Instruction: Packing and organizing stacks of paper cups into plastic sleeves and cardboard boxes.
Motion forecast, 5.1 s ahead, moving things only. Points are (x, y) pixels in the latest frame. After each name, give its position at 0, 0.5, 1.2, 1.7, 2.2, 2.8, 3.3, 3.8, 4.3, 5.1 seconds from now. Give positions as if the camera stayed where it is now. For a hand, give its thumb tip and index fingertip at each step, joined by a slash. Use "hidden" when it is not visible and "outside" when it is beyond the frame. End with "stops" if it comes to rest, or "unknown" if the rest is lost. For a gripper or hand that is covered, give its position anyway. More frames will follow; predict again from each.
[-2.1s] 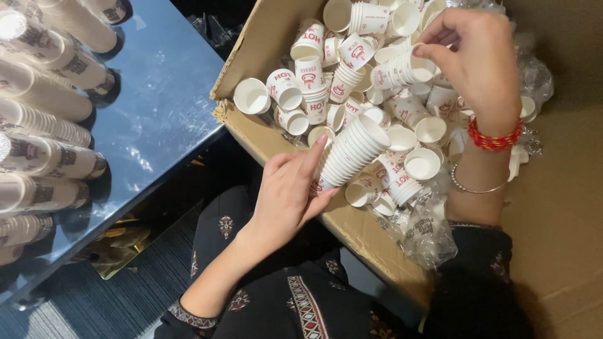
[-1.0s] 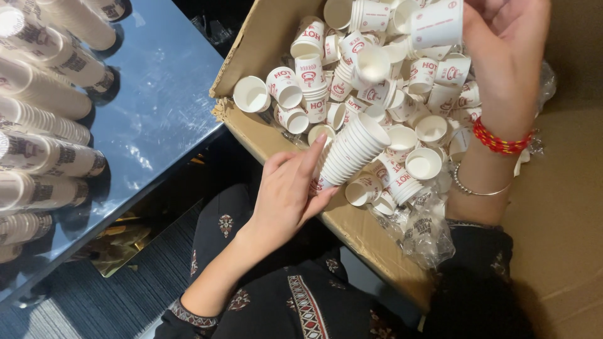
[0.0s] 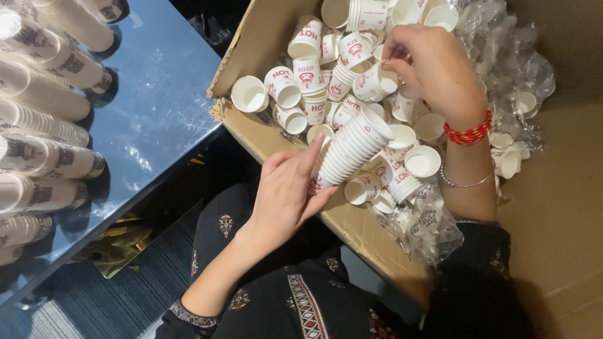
tall stack of paper cups: (351, 151) (349, 151) (349, 152) (353, 150) (350, 151) (356, 149) (356, 151) (359, 149) (359, 151) (281, 187)
white paper cup with red print: (379, 81) (383, 60) (403, 102) (376, 126) hidden hidden hidden hidden hidden hidden
white paper cup with red print: hidden hidden hidden (376, 95) (397, 107) (382, 121) hidden hidden hidden hidden
white paper cup with red print: hidden hidden hidden hidden hidden (375, 81) (396, 112) (385, 120) hidden hidden
white paper cup with red print: hidden hidden hidden hidden hidden hidden (389, 66) (393, 62) (406, 103) hidden
left hand: (334, 190)/(317, 137) (332, 189)/(316, 137) (333, 191)/(316, 138) (334, 191)/(318, 138) (333, 191)/(317, 138) (332, 190)/(315, 138) (335, 191)/(317, 138) (337, 189)/(319, 137) (337, 192)/(320, 141) (250, 236)/(235, 169)
right hand: (388, 71)/(393, 60) (400, 46)/(404, 40) (424, 77)/(420, 64) (393, 94)/(389, 78) (415, 80)/(408, 72) (385, 87)/(393, 79) (428, 116)/(421, 106) (404, 73)/(406, 54) (428, 115)/(424, 112) (354, 175)/(335, 135)

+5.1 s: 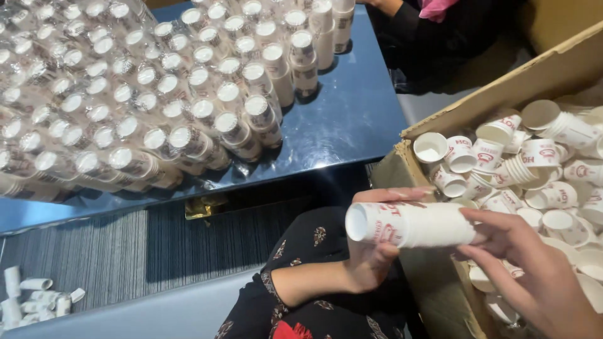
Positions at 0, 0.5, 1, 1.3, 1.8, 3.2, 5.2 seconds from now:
tall stack of paper cups: (413, 225) (361, 182) (297, 136) (294, 133) (289, 137) (327, 149) (315, 135)
left hand: (397, 250)/(395, 192) (316, 164)/(363, 160) (316, 134)/(292, 121) (313, 135)/(285, 121) (303, 139)/(265, 124) (343, 165)/(323, 134) (317, 203)/(316, 190)
right hand: (473, 250)/(474, 207) (386, 252)/(395, 231) (454, 213)/(453, 176) (494, 172)/(501, 143) outside (516, 121)/(510, 101) (449, 170)/(438, 176)

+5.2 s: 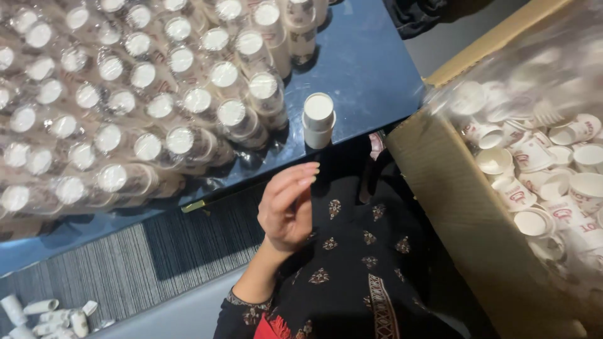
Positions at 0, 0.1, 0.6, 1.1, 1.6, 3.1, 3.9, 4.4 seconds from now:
tall stack of paper cups: (318, 120) (318, 120) (318, 120) (318, 120) (318, 120) (290, 177) (263, 174) (286, 173)
clear plastic sleeve: (518, 80) (353, 162) (151, 247) (288, 126) (286, 96) (302, 191) (284, 180) (304, 179)
left hand: (306, 190)/(303, 176) (272, 178)/(267, 159) (182, 177)/(192, 152) (253, 128)/(256, 117) (259, 122)/(254, 104) (305, 198)/(320, 158) (304, 196)/(283, 162) (319, 191)/(299, 159)
right hand: (458, 153)/(442, 158) (388, 152)/(382, 162) (170, 116)/(166, 132) (288, 103)/(289, 102) (298, 110)/(300, 104) (314, 183)/(302, 178) (285, 197)/(286, 189) (304, 220)/(306, 203)

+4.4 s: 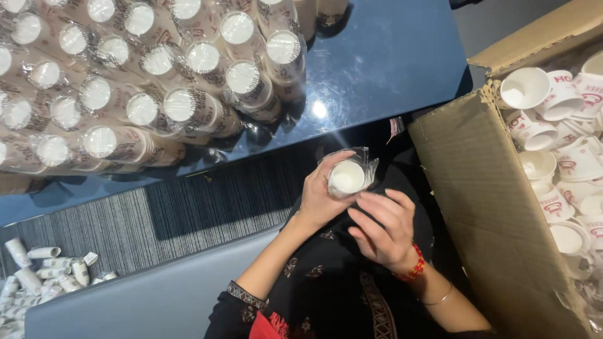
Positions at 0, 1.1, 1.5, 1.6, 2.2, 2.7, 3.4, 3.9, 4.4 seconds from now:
tall stack of paper cups: (347, 179) (336, 190) (345, 196) (346, 198) (341, 205) (354, 193) (346, 203) (322, 41) (328, 27)
clear plastic sleeve: (351, 175) (337, 189) (345, 195) (347, 198) (342, 204) (354, 193) (346, 202) (323, 41) (328, 27)
left hand: (364, 189)/(349, 152) (361, 198)/(327, 158) (353, 207)/(353, 174) (355, 210)/(354, 174) (355, 212)/(355, 172) (335, 231)/(351, 167) (384, 203)/(358, 159) (340, 205)/(337, 191) (355, 228)/(352, 210)
right hand: (350, 225)/(356, 209) (339, 202)/(335, 185) (361, 193)/(358, 185) (365, 191)/(362, 183) (358, 211)/(351, 196) (388, 182)/(373, 180) (344, 192)/(356, 157) (316, 81)/(337, 55) (350, 149)/(363, 113)

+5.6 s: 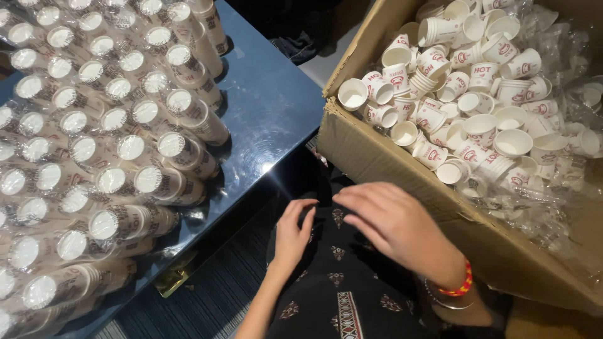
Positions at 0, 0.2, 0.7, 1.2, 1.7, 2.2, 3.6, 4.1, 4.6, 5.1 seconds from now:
white paper cup with red print: (353, 93) (353, 93) (353, 93) (353, 93) (353, 93) (353, 93) (365, 102) (432, 191) (449, 186) (443, 194)
white paper cup with red print: (379, 88) (379, 88) (379, 88) (379, 88) (379, 88) (379, 88) (379, 88) (379, 88) (413, 151) (431, 188)
left hand: (311, 209)/(312, 201) (328, 229)/(330, 221) (330, 240)/(332, 231) (321, 232)/(326, 223) (297, 228)/(325, 223) (307, 215)/(331, 210) (369, 116)/(371, 110) (393, 131)/(388, 94) (401, 154)/(408, 144) (379, 117)/(397, 100)
right hand: (348, 221)/(341, 198) (385, 188)/(382, 171) (479, 206)/(480, 201) (524, 233)/(536, 216) (547, 239)/(532, 235) (490, 216)/(495, 213) (405, 235)/(412, 233) (420, 204)/(435, 184) (443, 202)/(470, 183) (435, 210)/(468, 196)

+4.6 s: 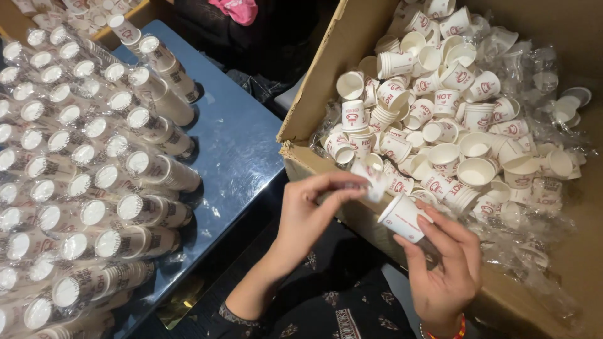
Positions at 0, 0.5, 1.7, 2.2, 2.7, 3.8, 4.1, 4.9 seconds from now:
white paper cup with red print: (405, 218) (399, 227) (358, 247) (356, 256) (401, 248) (442, 275) (425, 272) (430, 267)
white paper cup with red print: (370, 182) (390, 221) hidden hidden hidden hidden hidden hidden
white paper cup with red print: (339, 148) (344, 147) (343, 235) (349, 248) hidden hidden hidden hidden
white paper cup with red print: hidden hidden (340, 133) (356, 125) (351, 229) (439, 257) hidden hidden
white paper cup with red print: hidden hidden hidden hidden hidden (378, 153) (414, 251) (423, 228)
short stack of paper cups: hidden hidden hidden hidden (328, 150) (328, 150) (328, 150) (358, 144)
left hand: (353, 189)/(359, 178) (337, 147)/(352, 129) (334, 251)/(334, 225) (347, 130)/(355, 120) (349, 250)/(348, 209) (372, 163)/(381, 144) (398, 265)/(421, 228) (352, 134)/(357, 123)
right hand: (400, 235)/(421, 218) (392, 246)/(419, 232) (342, 254)/(365, 225) (343, 268)/(360, 240) (379, 262)/(396, 245) (408, 264)/(479, 239) (397, 266)/(434, 230) (406, 257)/(453, 231)

